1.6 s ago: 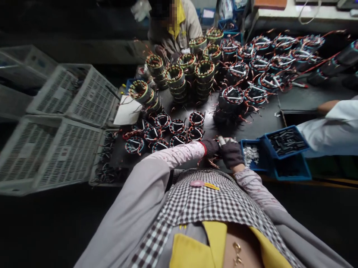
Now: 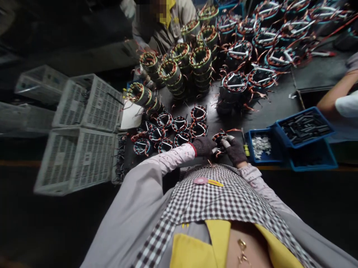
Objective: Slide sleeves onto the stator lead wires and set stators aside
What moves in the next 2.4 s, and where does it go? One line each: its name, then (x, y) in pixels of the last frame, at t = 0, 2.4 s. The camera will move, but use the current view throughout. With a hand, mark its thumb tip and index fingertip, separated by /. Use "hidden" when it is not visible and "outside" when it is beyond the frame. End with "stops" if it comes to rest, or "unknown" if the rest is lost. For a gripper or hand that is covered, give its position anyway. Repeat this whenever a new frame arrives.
black stator with red lead wires: (221, 143) (216, 117)
left hand: (218, 151)/(213, 153) (215, 121)/(213, 112)
right hand: (220, 140)/(220, 141) (259, 145)/(261, 142)

